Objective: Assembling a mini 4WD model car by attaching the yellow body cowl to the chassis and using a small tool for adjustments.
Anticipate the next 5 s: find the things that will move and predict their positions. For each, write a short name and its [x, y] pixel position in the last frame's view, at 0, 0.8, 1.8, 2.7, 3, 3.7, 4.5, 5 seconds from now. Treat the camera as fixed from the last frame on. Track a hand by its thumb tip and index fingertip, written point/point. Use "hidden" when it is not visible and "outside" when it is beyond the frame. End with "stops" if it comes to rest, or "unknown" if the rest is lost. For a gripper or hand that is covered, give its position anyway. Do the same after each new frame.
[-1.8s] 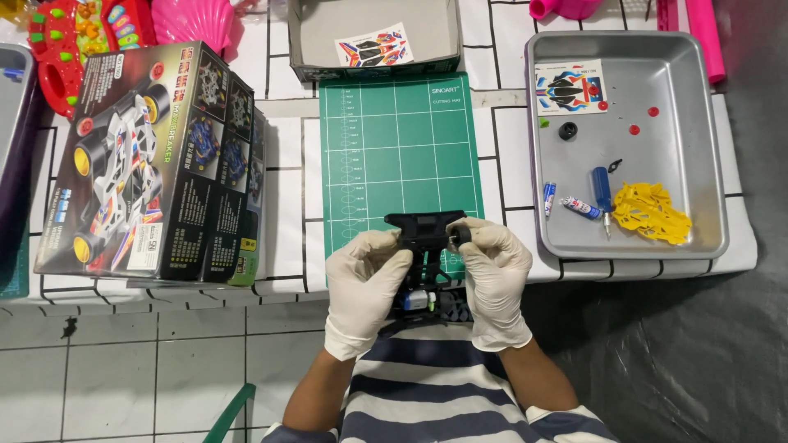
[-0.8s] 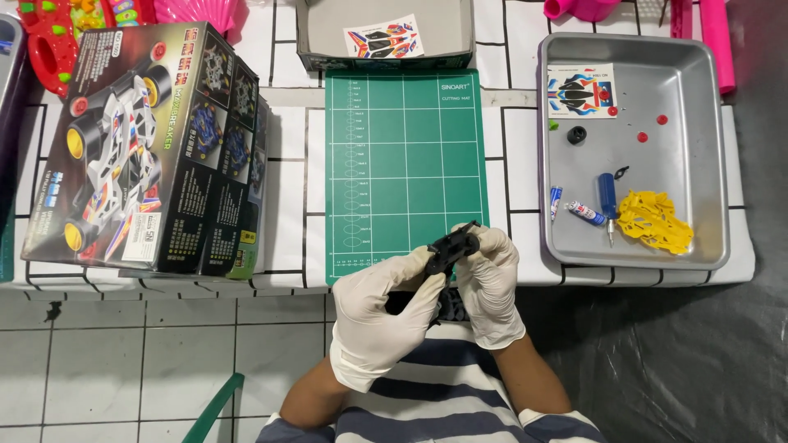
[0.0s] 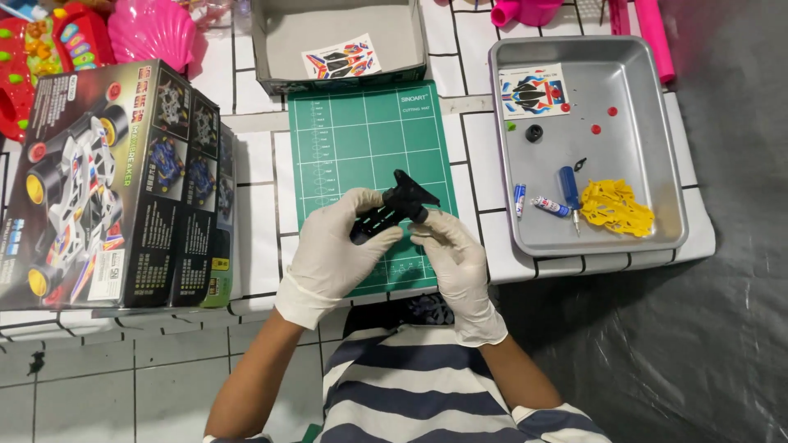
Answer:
black model car chassis: [388, 212] [380, 198] [383, 214] [380, 214] [380, 214] [372, 215] [377, 210] [378, 214]
small black wheel: [534, 133] [534, 133] [417, 164] [405, 184] [405, 187] [387, 186] hidden hidden
left hand: [405, 229]/[384, 202] [402, 227]/[387, 187] [403, 233]/[396, 192] [405, 234]/[397, 188] [405, 236]/[396, 188] [391, 241]/[369, 188] [370, 233]/[348, 180] [375, 238]/[350, 184]
right hand: [419, 237]/[417, 214] [545, 150]/[531, 140] [421, 169]/[420, 155] [408, 187]/[403, 175] [408, 192]/[402, 179] [377, 256]/[381, 172] [400, 207]/[386, 169] [408, 217]/[392, 178]

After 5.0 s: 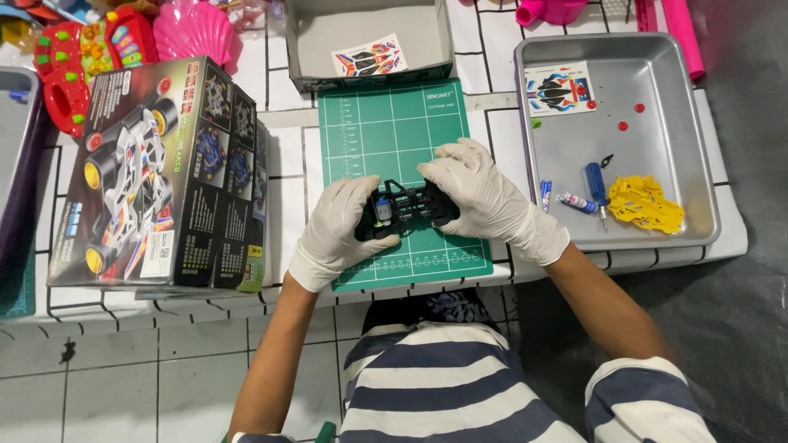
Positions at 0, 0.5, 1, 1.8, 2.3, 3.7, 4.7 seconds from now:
black model car chassis: [406, 208] [404, 208] [375, 175] [404, 176] stops
small black wheel: hidden hidden [411, 169] [418, 142] stops
left hand: [403, 231]/[381, 178] [397, 231]/[378, 174] [384, 213]/[336, 169] [402, 229]/[390, 188] [398, 226]/[384, 181] [391, 226]/[377, 183] [390, 221]/[374, 178]
right hand: [435, 212]/[421, 173] [435, 222]/[424, 167] [532, 175]/[547, 126] [630, 183]/[640, 158] [624, 177]/[628, 157] [623, 86]/[609, 69] [609, 78]/[595, 69]

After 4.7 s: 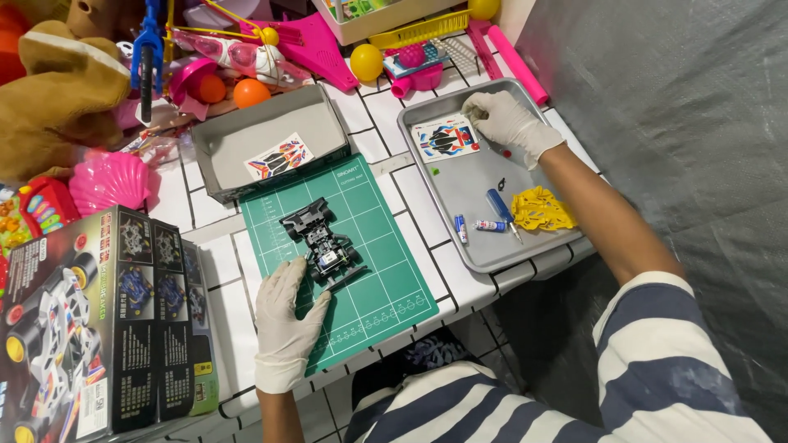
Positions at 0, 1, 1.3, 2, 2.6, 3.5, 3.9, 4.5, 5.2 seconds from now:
short blue and white battery: [491, 225] [491, 225] [491, 225] [491, 225] [491, 225] [491, 225] [491, 225] [483, 226] [484, 206]
left hand: [328, 293]/[302, 259] [328, 294]/[303, 259] [327, 295]/[303, 260] [328, 295]/[304, 262] [329, 297]/[304, 261] [329, 296]/[305, 262] [345, 296]/[317, 265] [356, 306]/[312, 265] [351, 303]/[313, 267]
right hand: [477, 119]/[464, 115] [494, 148]/[482, 143] [493, 147]/[487, 148] [520, 158]/[497, 142] [504, 153]/[497, 154] [503, 153]/[494, 153] [525, 142]/[513, 138] [483, 230]/[485, 223] [484, 213]/[478, 205]

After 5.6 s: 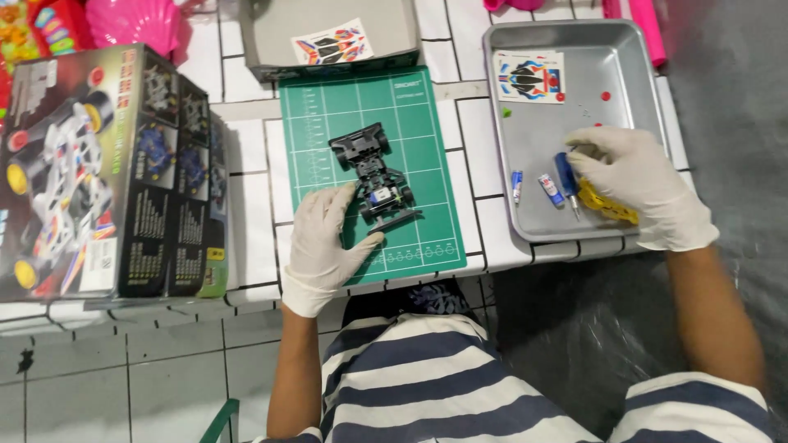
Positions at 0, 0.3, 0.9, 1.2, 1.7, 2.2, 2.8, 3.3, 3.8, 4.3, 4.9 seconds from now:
yellow car body cowl: [603, 201] [603, 201] [603, 201] [606, 195] [640, 179] [607, 167] [467, 189] [400, 175] [427, 218] [421, 268] [435, 298]
small yellow rear wing: hidden hidden hidden hidden hidden hidden [639, 182] [615, 182] [476, 279] [461, 299] hidden
left hand: [385, 235]/[355, 183] [383, 233]/[355, 185] [387, 237]/[360, 191] [387, 239]/[361, 192] [387, 238]/[362, 192] [407, 255]/[376, 217] [477, 198]/[474, 187] [423, 203]/[394, 162] [442, 263]/[417, 218] [431, 299]/[399, 263] [441, 312]/[422, 289]
right hand: [573, 163]/[566, 149] [645, 133]/[633, 119] [608, 180]/[596, 152] [594, 211]/[586, 185] [644, 198]/[645, 144] [650, 188]/[683, 126] [477, 276]/[528, 209] [627, 189]/[626, 183] [478, 276]/[492, 272] [463, 285]/[471, 285] [463, 288]/[471, 285]

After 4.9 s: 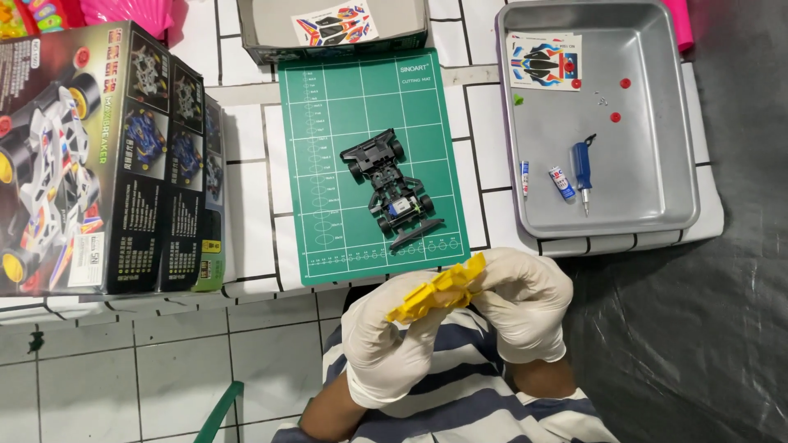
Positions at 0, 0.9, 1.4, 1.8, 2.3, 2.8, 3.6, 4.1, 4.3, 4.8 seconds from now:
yellow car body cowl: [437, 289] [438, 281] [418, 253] [399, 233] [416, 251] [413, 283] [452, 287] [439, 288] [442, 289] [446, 309]
small yellow rear wing: hidden hidden [427, 294] [434, 288] [462, 290] [463, 300] [454, 306] [438, 309] [438, 312] hidden
left hand: [443, 307]/[423, 283] [443, 308]/[399, 257] [433, 300]/[383, 237] [418, 260]/[398, 239] [448, 308]/[409, 254] [449, 313]/[432, 278] [444, 312]/[434, 277] [436, 318]/[430, 299] [437, 319]/[430, 301] [434, 326]/[437, 311]
right hand: [466, 281]/[474, 278] [462, 297]/[478, 285] [450, 285]/[472, 296] [444, 288]/[455, 298] [467, 277]/[494, 276] [495, 304]/[477, 286] [457, 312]/[475, 258] [445, 325]/[453, 267] [451, 324]/[458, 264] [449, 332]/[451, 294]

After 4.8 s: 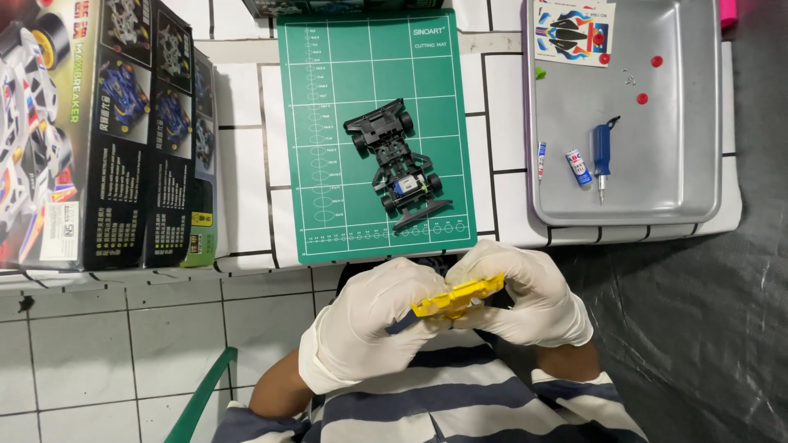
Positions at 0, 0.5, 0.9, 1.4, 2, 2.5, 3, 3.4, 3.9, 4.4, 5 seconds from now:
black model car chassis: [396, 165] [396, 165] [396, 165] [396, 165] [396, 165] [396, 165] [396, 165] [392, 164] [377, 155] [375, 184] [378, 195]
small black wheel: [408, 123] [408, 123] [408, 123] [408, 123] [408, 123] [408, 123] [408, 123] [403, 120] [379, 110] [372, 140] [364, 155]
small black wheel: [361, 145] [361, 145] [361, 145] [361, 145] [361, 145] [361, 145] [361, 145] [354, 157] [347, 170] [339, 183] [341, 211]
yellow car body cowl: [458, 298] [444, 299] [441, 308] [442, 306] [442, 317] [424, 241] [417, 189] [437, 185] [424, 193] [432, 195] [389, 196]
small yellow rear wing: hidden hidden hidden hidden hidden [444, 287] [446, 223] [464, 213] [458, 214] [468, 217] [434, 214]
left hand: [446, 317]/[449, 300] [436, 311]/[438, 298] [439, 317]/[435, 306] [430, 321]/[429, 298] [424, 315]/[424, 306] [430, 277]/[414, 280] [453, 235]/[434, 215] [382, 138]/[337, 114] [359, 141]/[338, 136] [292, 156]/[343, 125] [318, 183]/[350, 132]
right hand: [459, 322]/[464, 282] [451, 319]/[455, 283] [453, 321]/[451, 290] [456, 321]/[444, 286] [450, 316]/[446, 290] [439, 290]/[447, 224] [429, 233]/[457, 204] [455, 225]/[457, 189] [435, 229]/[450, 189] [441, 238]/[459, 188] [404, 233]/[414, 196]

